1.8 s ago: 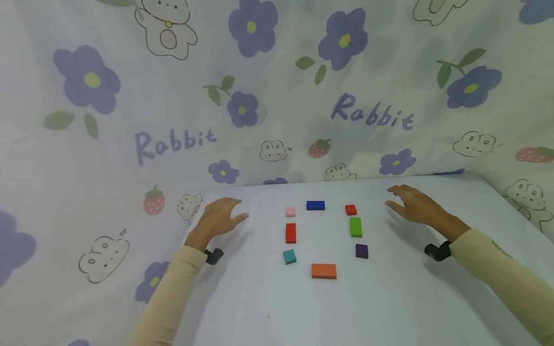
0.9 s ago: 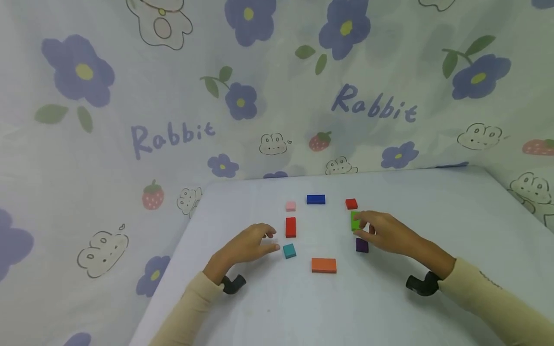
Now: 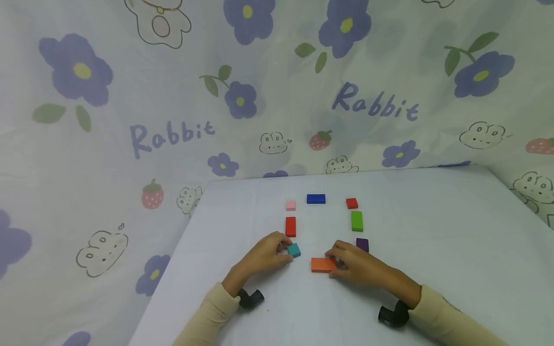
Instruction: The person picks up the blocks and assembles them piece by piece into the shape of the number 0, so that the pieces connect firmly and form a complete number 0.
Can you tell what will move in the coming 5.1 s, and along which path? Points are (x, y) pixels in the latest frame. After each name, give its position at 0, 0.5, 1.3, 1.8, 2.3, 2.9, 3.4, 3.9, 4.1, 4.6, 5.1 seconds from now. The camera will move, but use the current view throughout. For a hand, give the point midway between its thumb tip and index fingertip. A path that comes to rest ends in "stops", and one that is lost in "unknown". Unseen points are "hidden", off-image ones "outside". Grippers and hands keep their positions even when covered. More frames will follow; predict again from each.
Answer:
teal square block: (293, 250) (306, 252) stops
purple square block: (363, 244) (363, 244) (363, 244) (363, 244) (362, 244) (359, 243) (348, 245) (344, 251) stops
left hand: (283, 254) (295, 256) (297, 255) (300, 253) (298, 253) (295, 254) unknown
right hand: (319, 269) (321, 267) (321, 267) (354, 243) (359, 248) (356, 248) (345, 250) (339, 256) stops

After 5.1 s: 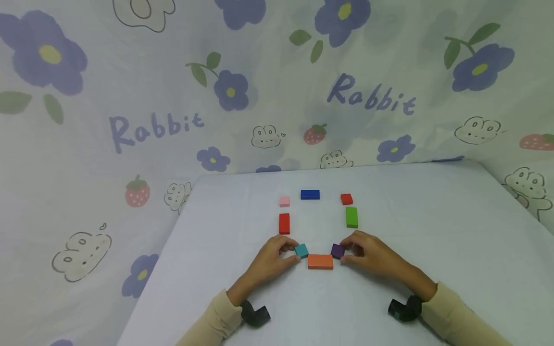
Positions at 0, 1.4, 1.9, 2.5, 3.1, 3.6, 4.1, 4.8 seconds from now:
green rectangular block: (351, 217) (351, 217) (351, 218) (345, 222) (338, 228) (338, 230) stops
right hand: (333, 257) (348, 220) (347, 219) (340, 225) (333, 231) stops

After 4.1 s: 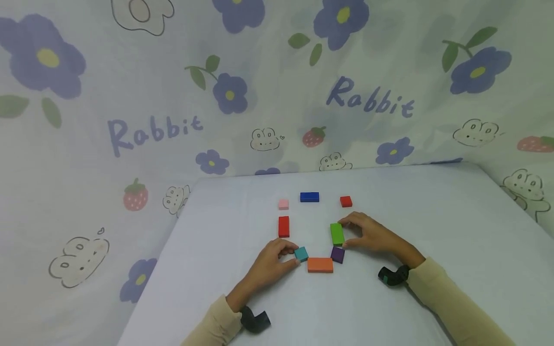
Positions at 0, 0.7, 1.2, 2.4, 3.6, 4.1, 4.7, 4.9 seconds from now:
left hand: (289, 258) (290, 258) (290, 259) (279, 240) (271, 229) (272, 229) (274, 229) (279, 232)

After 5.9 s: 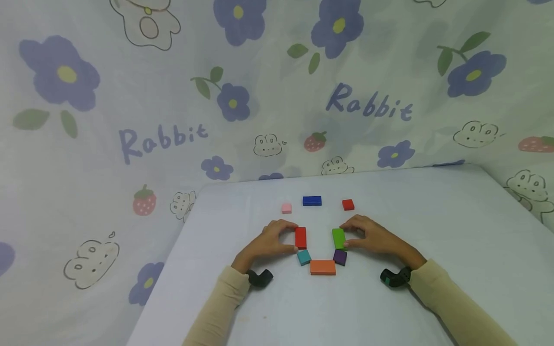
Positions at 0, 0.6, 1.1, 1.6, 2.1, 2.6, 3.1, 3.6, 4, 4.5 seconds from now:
left hand: (288, 240) (288, 238) (289, 240) (289, 240) (286, 234) (269, 220) (267, 209) (276, 211) (276, 211) (280, 213)

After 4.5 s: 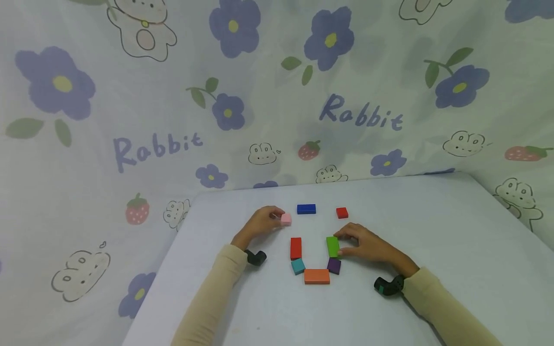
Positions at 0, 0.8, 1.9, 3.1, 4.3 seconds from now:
pink square block: (286, 219) (296, 226) (298, 231) stops
left hand: (275, 221) (285, 228) (288, 231) (288, 231) (288, 244)

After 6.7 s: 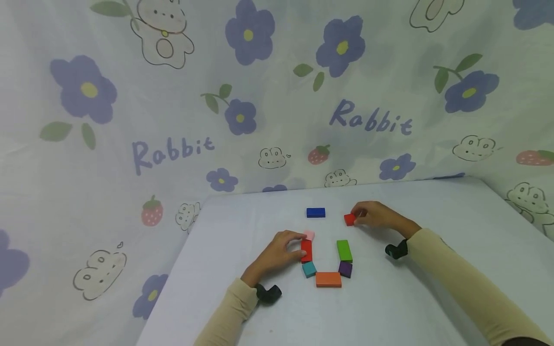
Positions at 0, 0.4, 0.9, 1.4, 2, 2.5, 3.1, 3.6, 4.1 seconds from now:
red square block: (350, 219) (341, 221) (336, 231) stops
right hand: (346, 221) (336, 223) (331, 233) (331, 235) (330, 235) (331, 235) (331, 235) (330, 230) (319, 216)

